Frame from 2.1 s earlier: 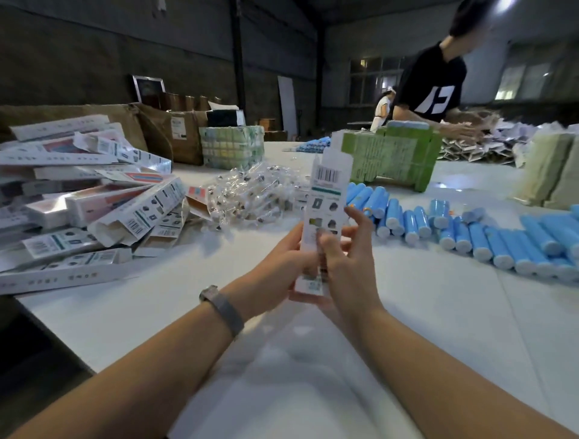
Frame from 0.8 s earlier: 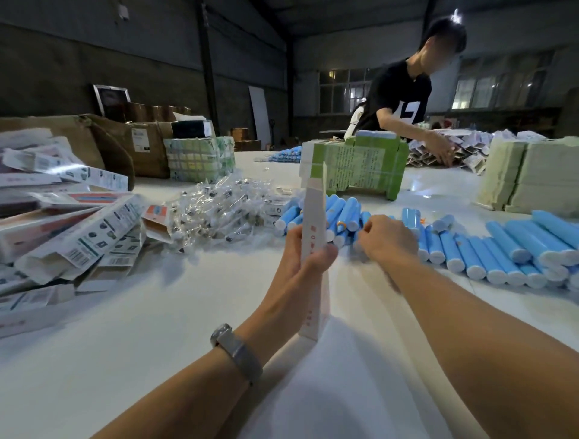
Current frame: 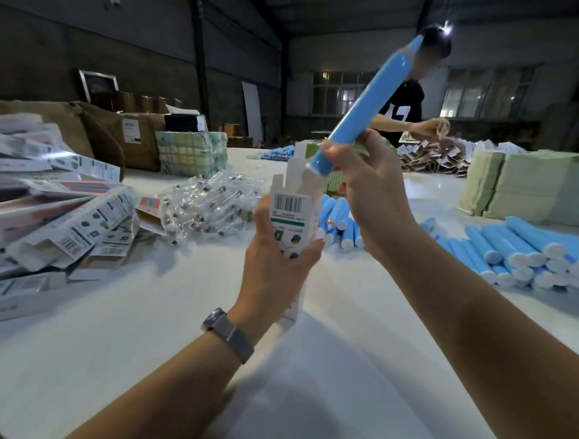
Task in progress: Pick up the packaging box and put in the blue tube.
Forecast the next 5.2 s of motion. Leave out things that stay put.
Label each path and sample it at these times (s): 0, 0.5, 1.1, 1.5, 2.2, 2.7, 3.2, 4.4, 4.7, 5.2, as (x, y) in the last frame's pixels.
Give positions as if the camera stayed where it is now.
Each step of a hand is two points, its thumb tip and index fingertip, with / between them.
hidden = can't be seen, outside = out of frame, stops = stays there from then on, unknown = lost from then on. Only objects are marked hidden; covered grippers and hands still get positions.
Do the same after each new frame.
white printed packaging box: (293, 237) (295, 236) (296, 236) (283, 230) (192, 211) (196, 207) (272, 228) (299, 261) (299, 262) (300, 270)
blue tube: (364, 110) (330, 126) (323, 165) (302, 182) hidden hidden hidden hidden hidden hidden
left hand: (320, 240)/(282, 203) (317, 241)/(289, 204) (324, 241)/(292, 206) (309, 236)/(277, 208) (222, 212)/(181, 197) (225, 206)/(184, 197) (285, 239)/(259, 204) (306, 248)/(294, 177) (289, 214)/(291, 182) (291, 217)/(302, 206)
right hand: (324, 139)/(328, 136) (299, 172)/(300, 162) (290, 165)/(306, 142) (284, 182)/(295, 144) (240, 228)/(231, 214) (222, 222)/(217, 220) (347, 123)/(360, 121) (295, 203)/(326, 163) (299, 207)/(300, 189) (300, 208)/(306, 190)

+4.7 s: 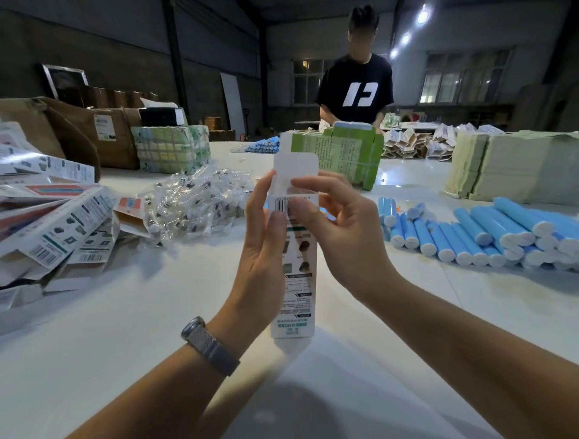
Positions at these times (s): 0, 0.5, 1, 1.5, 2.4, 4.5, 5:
white printed packaging box: (295, 258) (296, 266) (301, 269) (298, 272) (302, 273) hidden hidden
left hand: (281, 207)/(281, 173) (283, 211)/(295, 198) (287, 210)/(269, 176) (284, 204)/(286, 193) (329, 236)/(291, 171) unknown
right hand: (291, 199)/(292, 181) (293, 201)/(297, 181) (296, 203)/(302, 198) (289, 201)/(295, 195) (297, 187)/(309, 196) unknown

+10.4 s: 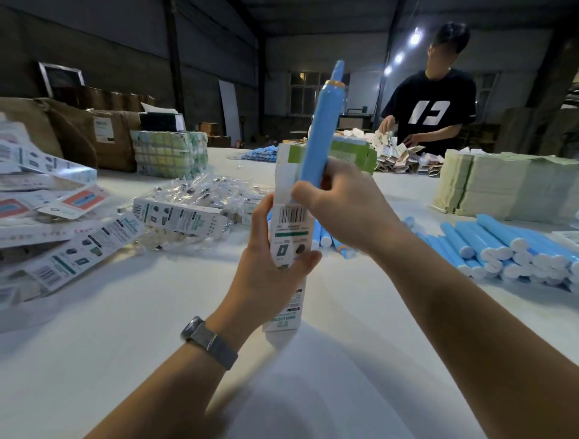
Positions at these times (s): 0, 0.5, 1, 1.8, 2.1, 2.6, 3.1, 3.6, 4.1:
white printed packaging box: (289, 249) (288, 249) (280, 244) (210, 205) (156, 206) (175, 205) (259, 237) (281, 256) (277, 261)
blue tube: (320, 136) (303, 159) (303, 182) hidden hidden hidden hidden hidden hidden
plastic-wrapped brush head: hidden hidden hidden hidden hidden hidden (302, 149) (296, 184) hidden
left hand: (314, 253)/(282, 195) (312, 251)/(280, 199) (301, 247)/(281, 192) (231, 211)/(202, 195) (178, 208)/(148, 199) (197, 209)/(169, 196) (283, 231)/(257, 204) (278, 225)/(281, 217) (268, 215)/(273, 207)
right hand: (291, 178)/(301, 184) (288, 176)/(300, 163) (286, 185)/(298, 146) (228, 228)/(216, 229) (203, 255)/(194, 235) (224, 246)/(227, 242) (296, 158)/(292, 143) (291, 184)/(289, 173) (274, 211)/(276, 214)

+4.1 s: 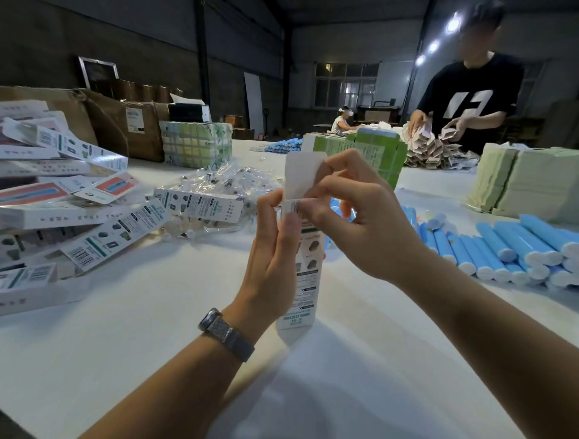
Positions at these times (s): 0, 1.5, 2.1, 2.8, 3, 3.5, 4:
white printed packaging box: (303, 253) (319, 268) (318, 271) (321, 272) (325, 272) (322, 271) (319, 274)
left hand: (296, 204)/(301, 196) (307, 212)/(298, 179) (309, 212)/(303, 190) (331, 219)/(310, 188) (335, 225)/(315, 181) (331, 223)/(318, 186) (320, 220)/(310, 200)
right hand: (302, 201)/(304, 205) (316, 207)/(332, 153) (316, 200)/(311, 191) (318, 196)/(319, 198) (327, 180)/(327, 184) (330, 189)/(328, 198) (328, 193)/(313, 179)

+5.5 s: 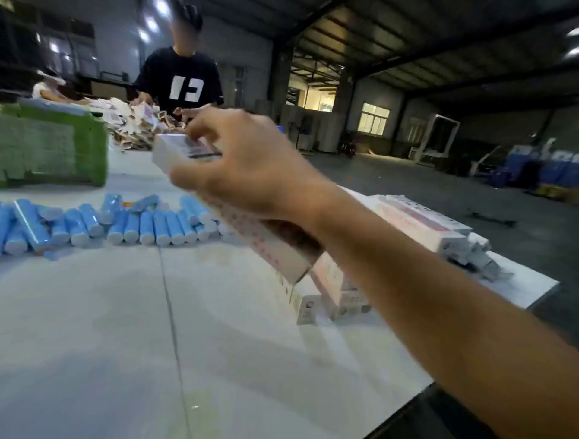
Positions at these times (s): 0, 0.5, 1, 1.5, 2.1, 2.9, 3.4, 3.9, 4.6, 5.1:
blue tube: hidden hidden hidden hidden hidden hidden hidden (44, 225) outside outside

